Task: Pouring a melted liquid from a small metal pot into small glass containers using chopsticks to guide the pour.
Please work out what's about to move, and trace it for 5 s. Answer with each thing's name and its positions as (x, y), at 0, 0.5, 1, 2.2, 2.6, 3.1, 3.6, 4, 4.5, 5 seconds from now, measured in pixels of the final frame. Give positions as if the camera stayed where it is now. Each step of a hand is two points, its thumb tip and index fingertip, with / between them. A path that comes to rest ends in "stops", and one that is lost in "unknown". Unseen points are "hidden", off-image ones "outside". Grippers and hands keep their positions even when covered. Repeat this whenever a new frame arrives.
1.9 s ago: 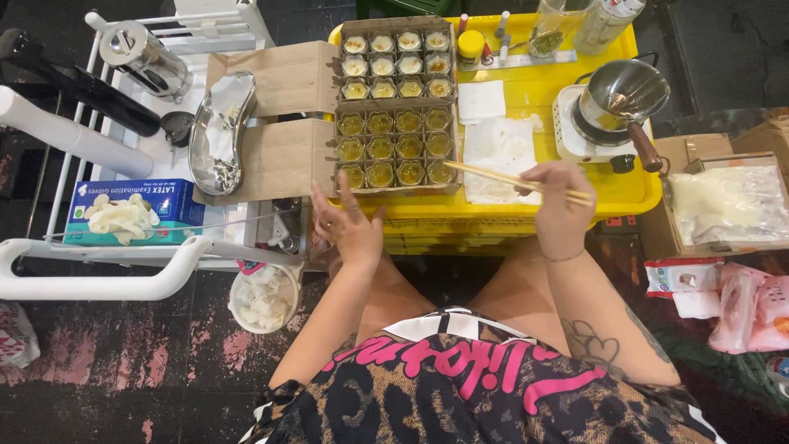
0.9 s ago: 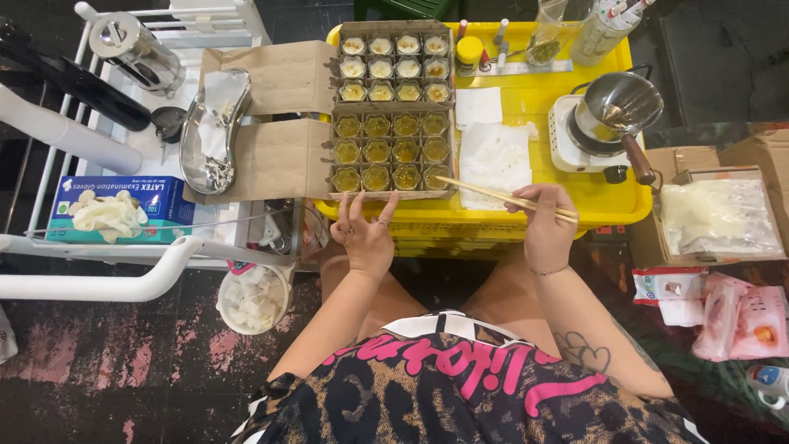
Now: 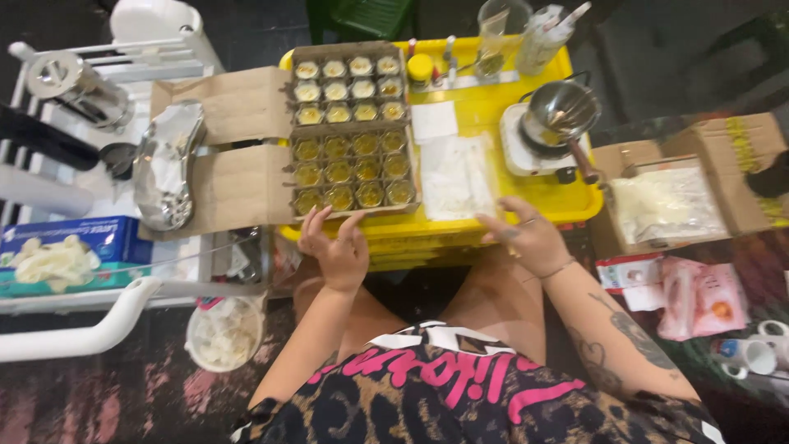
pair of wooden chopsticks: (491, 203) (473, 197) (478, 192) (602, 125) (624, 135) (654, 135) (500, 201) (451, 234) (434, 244) (475, 276)
small steel pot with wooden handle: (561, 113) (561, 113) (561, 113) (554, 111) (565, 105) (543, 107) (438, 150) (416, 192) (411, 205) (400, 204)
left hand: (353, 227)/(359, 213) (356, 236)/(361, 224) (361, 239)/(365, 226) (573, 163)/(575, 170) (566, 166)/(566, 175) (536, 174)/(537, 183) (422, 227)/(427, 235) (404, 267)/(408, 274) (405, 277)/(409, 284) (397, 275)/(402, 281)
right hand: (488, 233)/(483, 212) (488, 237)/(459, 225) (490, 234)/(466, 223) (633, 116)/(637, 108) (653, 127)/(658, 120) (690, 131)/(697, 122) (510, 226)/(515, 213) (462, 273)/(440, 268) (449, 291)/(424, 283) (488, 319)/(468, 314)

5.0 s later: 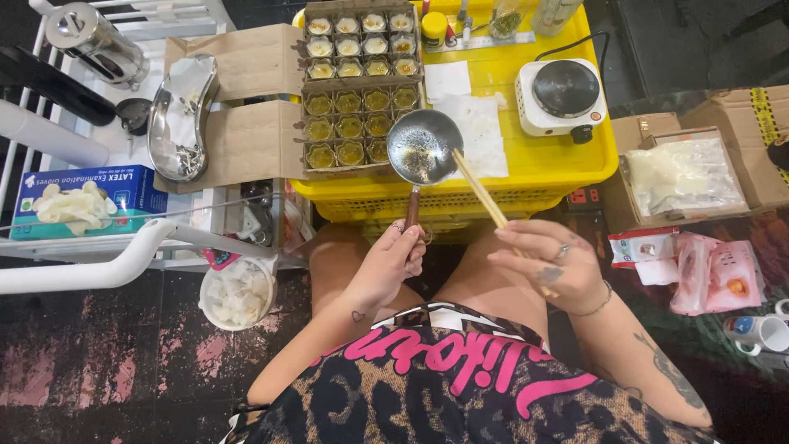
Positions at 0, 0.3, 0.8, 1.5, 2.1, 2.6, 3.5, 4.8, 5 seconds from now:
pair of wooden chopsticks: (499, 218) (478, 191) (473, 213) (468, 196) (519, 186) (498, 178) (494, 171) (502, 170) (529, 170)
small steel pot with wooden handle: (424, 148) (428, 150) (432, 151) (436, 158) (429, 156) (434, 155) (447, 155) (442, 155) (440, 154)
right hand: (510, 262)/(492, 253) (486, 220)/(478, 217) (496, 262)/(470, 252) (489, 244)/(465, 234) (533, 208)/(536, 207) (528, 182)/(534, 174) (535, 173)/(542, 162) (539, 183)/(547, 177) (567, 183)/(576, 178)

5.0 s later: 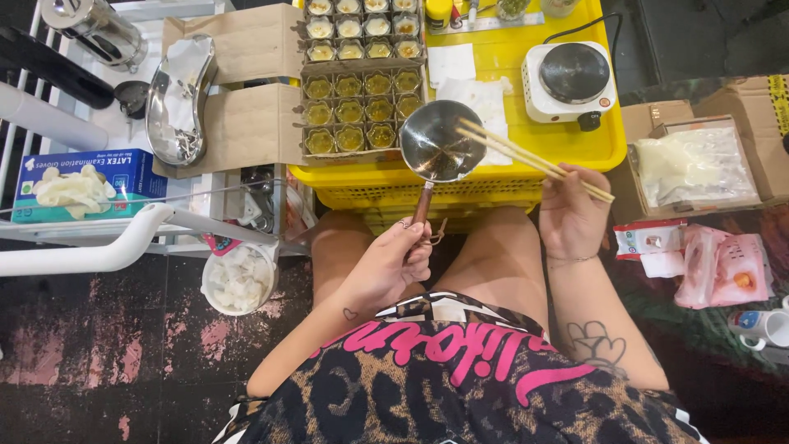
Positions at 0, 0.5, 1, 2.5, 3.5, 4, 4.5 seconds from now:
pair of wooden chopsticks: (535, 162) (505, 148) (556, 144) (514, 162) (525, 161) (561, 147) (554, 156)
small steel pot with wooden handle: (443, 143) (454, 150) (443, 155) (455, 167) stops
left hand: (418, 227)/(425, 235) (421, 233)/(426, 242) (413, 233)/(419, 243) (418, 243)/(424, 250) (422, 248)/(426, 254) stops
right hand: (575, 176)/(584, 171) (552, 149)/(560, 134) (597, 141)/(607, 123) (549, 153)/(561, 134) (563, 151)/(572, 131) (607, 139)/(622, 118) (597, 150)/(609, 128)

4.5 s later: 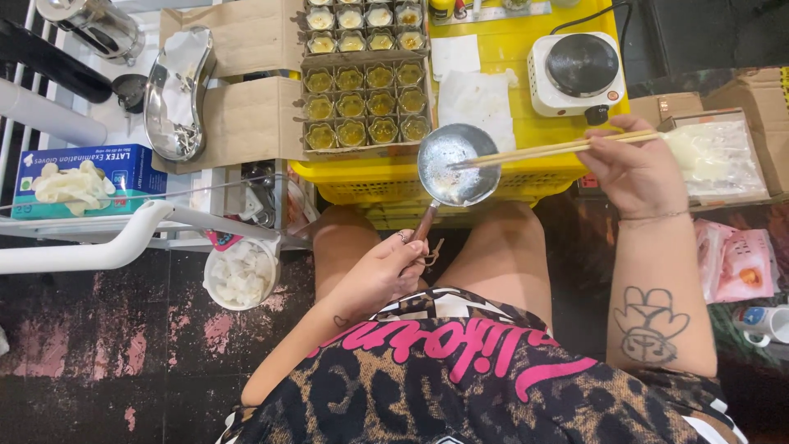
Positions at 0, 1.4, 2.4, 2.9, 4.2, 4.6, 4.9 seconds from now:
pair of wooden chopsticks: (556, 149) (531, 153) (526, 148) (589, 128) (500, 240) (533, 209) (539, 191)
small steel pot with wooden handle: (459, 165) (465, 159) (462, 158) (458, 157) (446, 150) stops
right hand: (601, 143)/(613, 120) (573, 138)/(589, 122) (565, 121)/(580, 116) (629, 106)/(642, 111) (502, 251)/(515, 254) (535, 217)/(553, 223) (546, 193)/(571, 198)

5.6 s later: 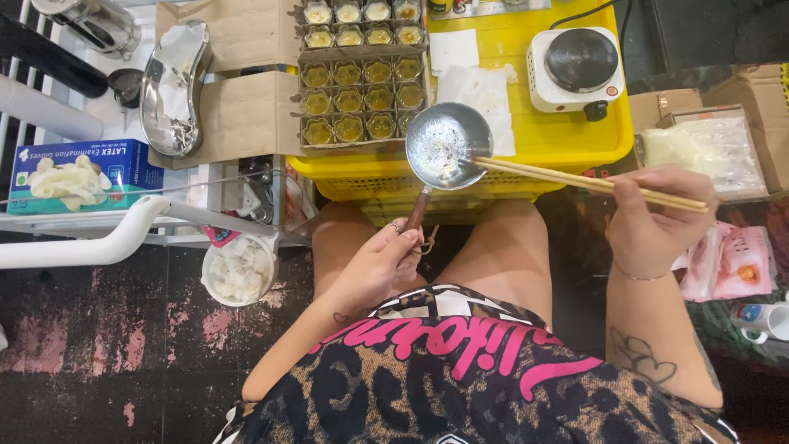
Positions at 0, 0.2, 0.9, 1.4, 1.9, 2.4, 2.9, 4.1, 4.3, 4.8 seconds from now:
pair of wooden chopsticks: (589, 183) (615, 171) (591, 157) (564, 177) (575, 152) (620, 147) (625, 143) (693, 94) (701, 85) (707, 88)
small steel pot with wooden handle: (449, 147) (449, 147) (450, 153) (448, 149) (452, 149) (456, 152) (458, 154) (610, 49) (607, 48) (618, 41)
left hand: (413, 236)/(417, 240) (413, 236)/(418, 242) (410, 235)/(416, 241) (411, 235)/(417, 242) (413, 235)/(417, 241) (416, 237)/(421, 244) (415, 239)/(420, 244) (582, 113)/(580, 121) (589, 103)/(590, 118) (598, 96)/(602, 116)
right hand: (621, 179)/(648, 184) (655, 171)/(687, 174) (614, 151)/(636, 159) (584, 181)/(606, 189) (600, 154)/(621, 160) (655, 147)/(686, 149) (672, 139)/(693, 141) (711, 105)/(728, 107) (722, 99)/(729, 106) (733, 101)/(744, 103)

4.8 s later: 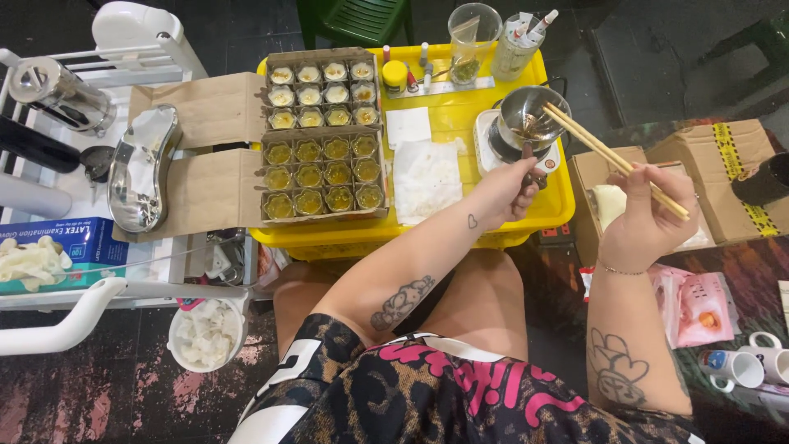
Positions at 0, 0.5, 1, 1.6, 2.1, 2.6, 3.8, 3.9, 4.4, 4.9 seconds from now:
pair of wooden chopsticks: (615, 159) (614, 159) (593, 147) (471, 225) (454, 219) (395, 205) (384, 201) (383, 200) (387, 207) (398, 200)
small steel pot with wooden handle: (533, 120) (530, 123) (521, 130) stops
left hand: (533, 159)/(539, 177) (521, 168)/(534, 195) (408, 252)/(421, 263) (354, 279)/(363, 283) (327, 286)/(332, 284) (339, 291)/(334, 277) (360, 267)/(357, 250) stops
right hand: (638, 171)/(648, 172) (637, 169)/(651, 169) (609, 143)/(617, 136) (495, 229)/(503, 227) (471, 218)/(481, 205) (392, 195)/(393, 180) (378, 195)/(373, 187) (377, 196)/(372, 188) (382, 198)/(380, 192) (393, 194)/(393, 188)

